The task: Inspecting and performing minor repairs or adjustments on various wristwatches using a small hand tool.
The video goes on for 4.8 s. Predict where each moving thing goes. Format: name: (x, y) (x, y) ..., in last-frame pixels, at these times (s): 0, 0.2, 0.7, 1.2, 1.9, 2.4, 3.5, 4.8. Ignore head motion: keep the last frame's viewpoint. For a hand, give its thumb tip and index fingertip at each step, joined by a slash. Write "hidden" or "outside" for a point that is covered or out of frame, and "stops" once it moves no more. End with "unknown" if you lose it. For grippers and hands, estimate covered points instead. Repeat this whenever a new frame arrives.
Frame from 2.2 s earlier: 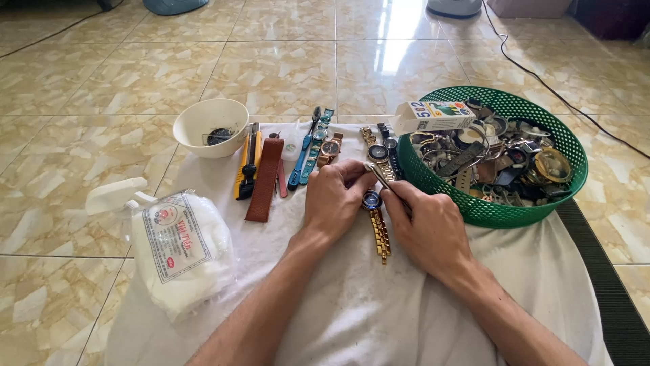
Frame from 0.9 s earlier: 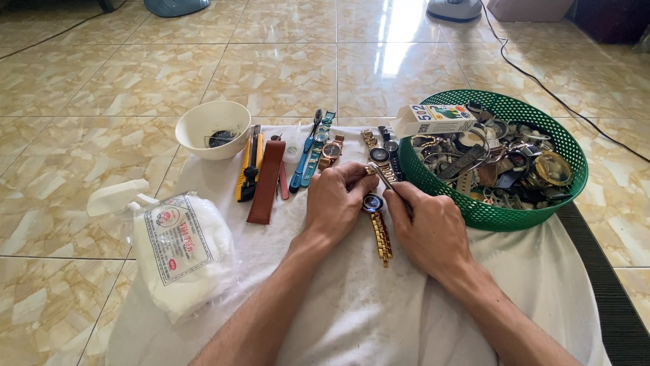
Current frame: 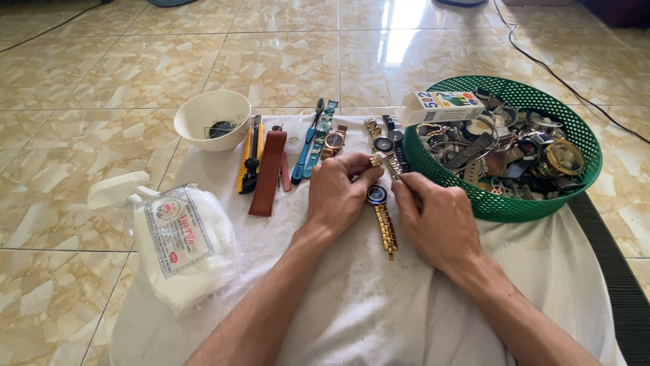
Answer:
gold metal-band wristwatch with dark blue dial: (376, 195) (377, 195) (377, 194) (376, 194) (378, 195) (377, 193) (374, 189) (358, 183)
left hand: (382, 173)/(380, 165) (383, 173)/(381, 164) (382, 170)/(381, 163) (383, 168)/(379, 163) (385, 166)/(383, 162) (381, 172)/(378, 163) (380, 159)/(374, 148) (376, 202)/(360, 155)

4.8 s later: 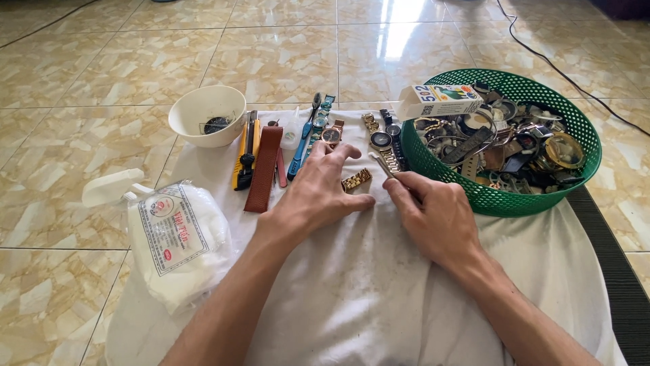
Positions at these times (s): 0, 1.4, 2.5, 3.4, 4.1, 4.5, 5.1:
left hand: (372, 200)/(356, 153) (386, 179)/(375, 175) (373, 180)/(365, 172) (373, 178)/(363, 170) (373, 177)/(368, 170) stops
right hand: (393, 185)/(387, 179) (397, 190)/(395, 189) (395, 189)/(385, 179) (393, 191)/(385, 178) (397, 192)/(389, 178) (396, 191)/(389, 177) (398, 193)/(391, 182)

